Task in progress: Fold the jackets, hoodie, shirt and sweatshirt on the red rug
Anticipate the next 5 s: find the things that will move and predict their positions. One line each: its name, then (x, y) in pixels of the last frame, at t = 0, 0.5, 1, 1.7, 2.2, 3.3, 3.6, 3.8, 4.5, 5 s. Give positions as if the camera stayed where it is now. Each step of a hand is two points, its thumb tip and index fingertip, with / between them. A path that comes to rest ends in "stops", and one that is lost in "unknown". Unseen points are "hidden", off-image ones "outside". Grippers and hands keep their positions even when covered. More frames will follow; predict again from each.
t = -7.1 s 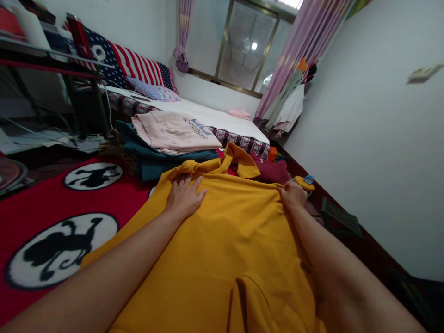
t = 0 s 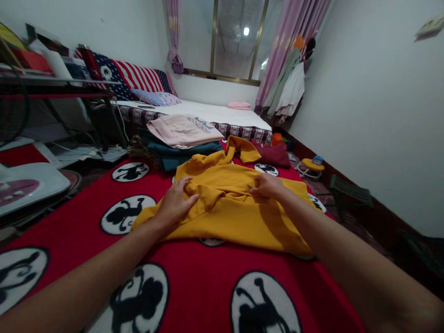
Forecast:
yellow hoodie: (228, 203) (228, 202) (233, 199) (228, 201) (236, 201) (226, 202) (234, 200) (233, 202) (231, 204) (234, 207)
left hand: (197, 194)/(192, 179) (198, 197)/(192, 177) (191, 189)/(196, 177) (205, 201)/(207, 189) (179, 198)/(188, 197) (171, 197)/(175, 200) (232, 214)/(238, 198) (225, 216)/(231, 200) (224, 216)/(231, 199) (222, 156)/(221, 153)
right hand: (250, 190)/(255, 183) (272, 185)/(270, 175) (278, 145)/(275, 144) (317, 215)/(304, 207) (336, 230)/(322, 224) (270, 219)/(269, 222) (254, 221)/(251, 201) (285, 227)/(284, 208) (249, 198)/(250, 191) (254, 198)/(251, 194)

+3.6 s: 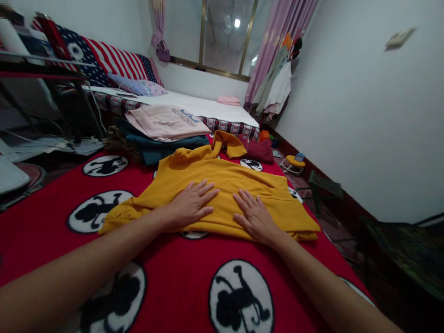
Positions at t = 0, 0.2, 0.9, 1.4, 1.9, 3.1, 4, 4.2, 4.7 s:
yellow hoodie: (219, 194) (218, 197) (216, 198) (219, 201) (222, 200) (217, 203) (216, 201) (215, 202) (222, 207)
left hand: (215, 208)/(222, 192) (208, 210)/(216, 194) (208, 210)/(216, 194) (208, 151)/(208, 148) (213, 147)/(214, 144) (208, 180)/(213, 177) (180, 218)/(197, 211) (176, 209)/(190, 205) (189, 199)/(178, 205)
right hand: (237, 214)/(235, 195) (266, 219)/(266, 201) (234, 193)/(235, 186) (238, 192)/(236, 189) (242, 191)/(238, 188) (269, 183)/(271, 175) (296, 226)/(287, 221) (298, 225)/(289, 222) (287, 217)/(290, 219)

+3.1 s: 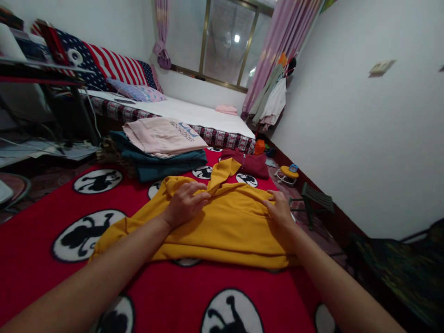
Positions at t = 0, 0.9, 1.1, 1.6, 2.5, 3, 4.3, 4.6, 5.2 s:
yellow hoodie: (212, 222) (211, 222) (210, 223) (217, 229) (219, 230) (217, 226) (211, 234) (208, 237) (212, 240)
left hand: (204, 200)/(209, 196) (174, 241)/(192, 234) (170, 232)/(184, 227) (184, 221)/(172, 227) (210, 202)/(212, 183) (211, 153)/(208, 153) (191, 214)/(196, 212) (187, 209)/(192, 208) (181, 217)/(174, 219)
right hand: (264, 201)/(266, 192) (289, 249)/(281, 242) (291, 248)/(283, 244) (280, 240)/(283, 240) (255, 214)/(251, 213) (268, 194)/(267, 192) (215, 190)/(204, 176) (214, 190)/(209, 186) (292, 216)/(294, 197)

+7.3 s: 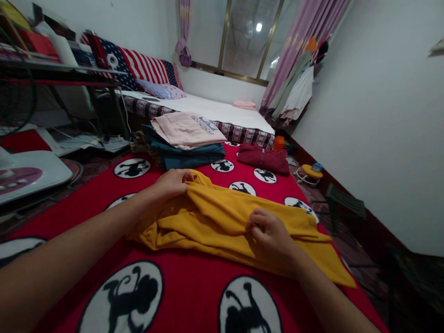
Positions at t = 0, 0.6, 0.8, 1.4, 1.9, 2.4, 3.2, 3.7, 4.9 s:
yellow hoodie: (225, 225) (232, 226) (229, 225) (230, 227) (234, 232) (236, 229) (231, 227) stops
left hand: (186, 185)/(192, 182) (234, 228)/(240, 208) (234, 228)/(240, 209) (234, 229)/(239, 210) (237, 232)/(243, 210) (201, 178)/(206, 177) (193, 181)/(193, 172) (189, 171)/(183, 169) (200, 195)/(197, 170)
right hand: (255, 224)/(250, 229) (263, 223)/(266, 207) (285, 223)/(288, 210) (297, 214)/(301, 210) (311, 211)/(315, 210) (233, 197)/(233, 191) (234, 198)/(236, 202) (243, 196)/(244, 199) (299, 228)/(302, 214)

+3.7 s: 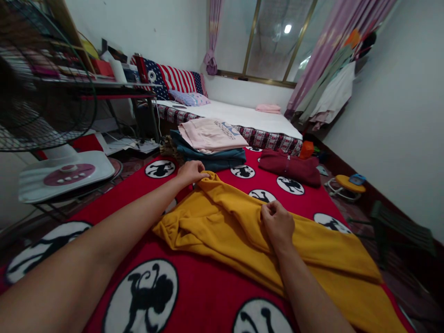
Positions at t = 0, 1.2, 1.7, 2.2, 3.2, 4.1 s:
yellow hoodie: (246, 236) (247, 237) (250, 240) (299, 239) (271, 253) (274, 200)
left hand: (210, 175)/(204, 173) (219, 200)/(217, 174) (212, 201)/(220, 196) (284, 165)/(293, 163) (251, 245)/(262, 261) (248, 179)/(245, 183)
right hand: (265, 206)/(265, 210) (333, 252)/(337, 236) (339, 269)/(338, 256) (344, 294)/(340, 285) (318, 310)/(294, 292) (311, 192)/(300, 193)

